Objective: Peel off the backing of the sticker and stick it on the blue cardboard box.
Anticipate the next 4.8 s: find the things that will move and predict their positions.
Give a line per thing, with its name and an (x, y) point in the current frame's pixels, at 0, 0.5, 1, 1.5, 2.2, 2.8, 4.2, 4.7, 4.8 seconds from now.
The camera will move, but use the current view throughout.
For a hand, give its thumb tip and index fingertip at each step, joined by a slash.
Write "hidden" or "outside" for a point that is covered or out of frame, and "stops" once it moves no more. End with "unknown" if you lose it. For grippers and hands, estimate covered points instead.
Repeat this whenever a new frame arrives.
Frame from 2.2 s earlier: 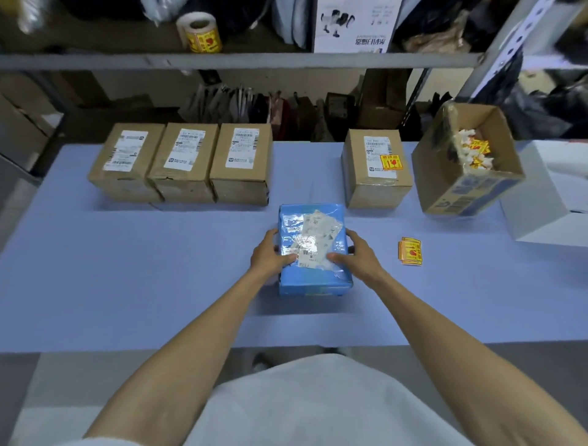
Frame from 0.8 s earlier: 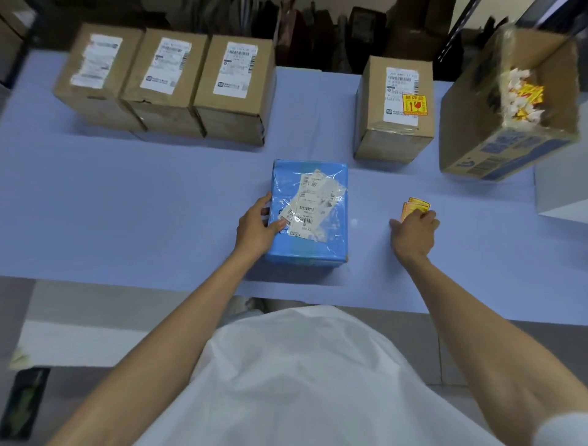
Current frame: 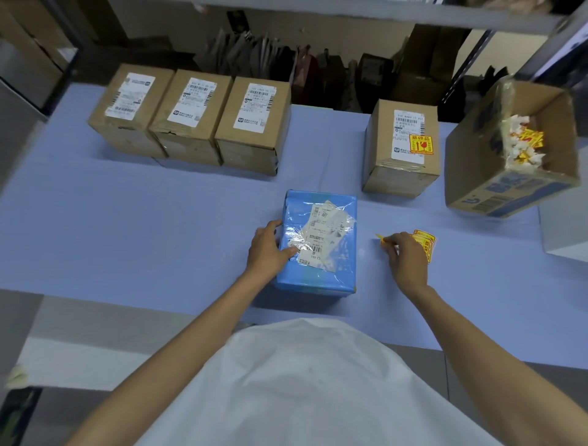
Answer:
yellow fragile sticker: (384, 240) (326, 212) (325, 216) (334, 219) (332, 206) (327, 206) (324, 219) stops
left hand: (296, 247)/(282, 222) (317, 210)/(318, 210) (314, 210)/(314, 209) (318, 222)/(321, 224) (318, 217)/(320, 219) (319, 215)/(322, 218) (321, 216)/(324, 217) (317, 218)/(321, 218) (320, 212)/(322, 219)
right hand: (385, 243)/(386, 243) (326, 220)/(336, 199) (330, 217)/(334, 211) (346, 215)/(347, 209) (339, 219)/(346, 209) (333, 213)/(329, 209) (333, 219)/(326, 215) (335, 218)/(330, 220) (335, 216)/(330, 219)

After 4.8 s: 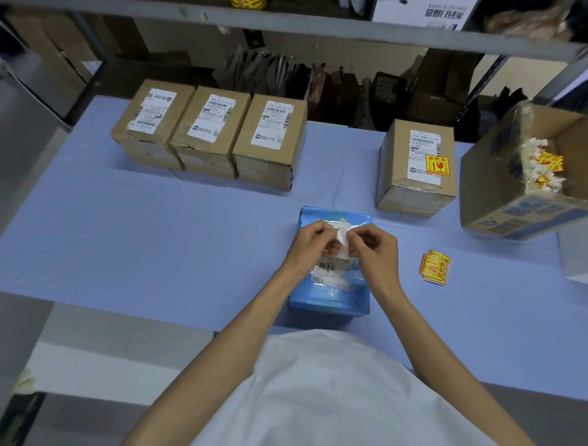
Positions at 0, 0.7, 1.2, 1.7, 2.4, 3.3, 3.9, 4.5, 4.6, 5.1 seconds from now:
yellow fragile sticker: (343, 239) (342, 237) (341, 238) (348, 233) (347, 235) (344, 230) (346, 233) (351, 243) (352, 248) (351, 265)
left hand: (336, 232)/(339, 239) (346, 233)/(333, 233) (318, 232)/(329, 232) (307, 231)/(315, 224) (357, 239)/(344, 232) (332, 227)/(339, 232) (336, 230)/(333, 234) (344, 245)/(331, 238) (344, 249)/(331, 242) (343, 268)/(328, 261)
right hand: (351, 236)/(347, 240) (349, 234)/(345, 235) (355, 230)/(350, 233) (368, 226)/(362, 229) (366, 234)/(361, 239) (356, 236)/(354, 238) (358, 239)/(356, 241) (364, 246)/(363, 248) (363, 252)/(362, 252) (363, 268)/(380, 257)

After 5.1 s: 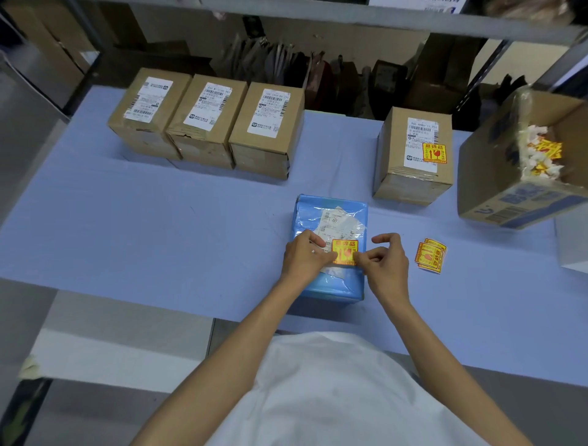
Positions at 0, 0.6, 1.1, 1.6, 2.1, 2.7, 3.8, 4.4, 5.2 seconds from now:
white sticker backing paper: hidden hidden hidden hidden (334, 209) (365, 172) (445, 176) hidden hidden
left hand: (337, 255)/(323, 248) (339, 255)/(339, 245) (336, 252)/(333, 240) (297, 241)/(311, 221) (338, 211)/(340, 206) (361, 173)/(366, 172) (445, 173)/(446, 173) (530, 142)/(541, 130) (326, 220)/(313, 195)
right hand: (357, 254)/(374, 243) (343, 252)/(346, 241) (345, 257)/(347, 246) (338, 259)/(360, 229) (344, 212)/(336, 206) (365, 177)/(368, 171) (447, 173)/(442, 174) outside/(586, 138) (359, 239)/(375, 230)

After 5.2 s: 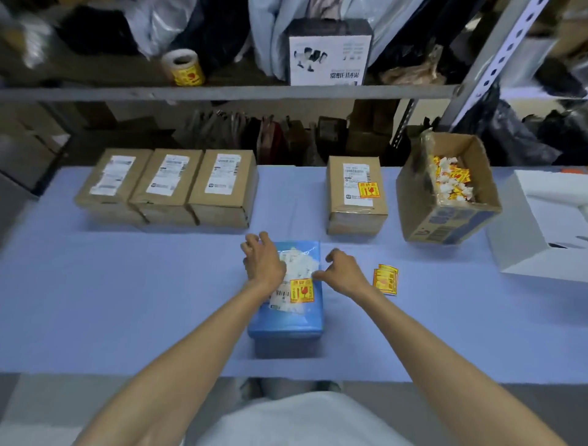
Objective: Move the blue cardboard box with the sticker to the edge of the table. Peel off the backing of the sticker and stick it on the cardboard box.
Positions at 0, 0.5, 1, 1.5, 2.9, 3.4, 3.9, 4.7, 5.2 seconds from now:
blue cardboard box: (289, 290) (284, 268) (287, 200) (293, 192) stops
brown cardboard box with label: (223, 187) (223, 187) (223, 187) (223, 187) (222, 249) (284, 273) (312, 274) stops
yellow fragile sticker: (301, 291) (298, 268) (300, 199) (303, 193) stops
left hand: (281, 262)/(267, 241) (267, 281)/(254, 258) (275, 215)/(267, 196) (277, 206)/(272, 190) (204, 256)/(188, 248) (262, 283)/(251, 256) (293, 280)/(280, 252) (291, 273)/(281, 257) (293, 273)/(281, 257)
right hand: (312, 275)/(327, 264) (306, 289)/(308, 265) (306, 215)/(310, 196) (312, 202)/(315, 187) (226, 251)/(245, 238) (293, 262)/(303, 247) (324, 270)/(337, 252) (365, 270)/(377, 266) (388, 282)/(403, 279)

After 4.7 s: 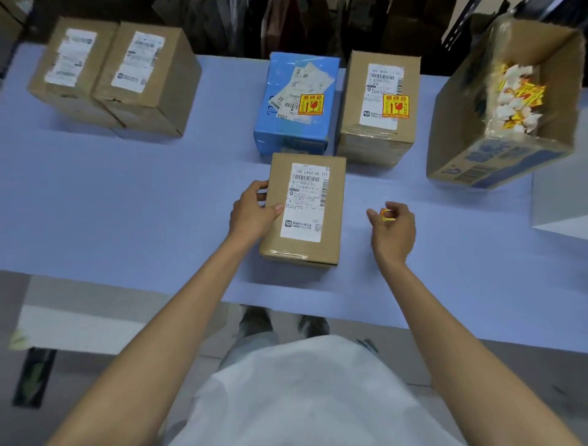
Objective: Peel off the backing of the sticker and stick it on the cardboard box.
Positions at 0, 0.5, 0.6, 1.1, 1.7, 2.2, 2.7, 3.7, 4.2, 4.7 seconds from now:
yellow fragile sticker: (387, 215) (395, 221) (401, 220) (317, 180) (315, 199) (327, 194) (318, 191) (299, 190) (304, 189) (306, 184)
left hand: (281, 205)/(271, 185) (282, 205)/(271, 185) (283, 206)/(268, 182) (305, 172)/(306, 166) (292, 188)/(294, 189) (290, 191)/(290, 193) (293, 185)/(295, 188) (290, 177)/(292, 180) (286, 180)/(288, 181) (282, 163)/(273, 175)
right hand: (370, 210)/(386, 205) (394, 225)/(413, 223) (400, 226)/(420, 222) (311, 181)/(310, 175) (316, 193)/(318, 189) (327, 184)/(327, 180) (318, 179)/(317, 174) (298, 176)/(290, 180) (306, 181)/(299, 186) (313, 177)/(307, 180)

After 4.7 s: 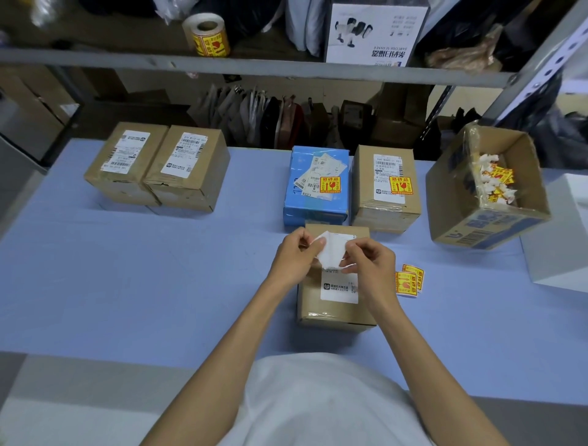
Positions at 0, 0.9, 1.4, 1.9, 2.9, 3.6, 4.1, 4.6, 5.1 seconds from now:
yellow fragile sticker: (338, 251) (344, 248) (345, 247) (345, 247) (341, 242) (339, 244) (349, 263) (355, 271) (354, 275)
left hand: (322, 234)/(314, 245) (298, 240)/(316, 242) (297, 243)/(307, 232) (300, 246)/(313, 241) (334, 240)/(332, 243) (321, 236)/(319, 235) (338, 259)/(333, 257) (340, 267)/(330, 261) (341, 269)/(332, 263)
right hand: (350, 245)/(344, 248) (363, 244)/(357, 245) (363, 245)/(358, 246) (363, 245)/(358, 245) (358, 244)/(356, 242) (354, 247)/(352, 248) (364, 265)/(363, 265) (367, 273)/(385, 262) (366, 273)/(376, 266)

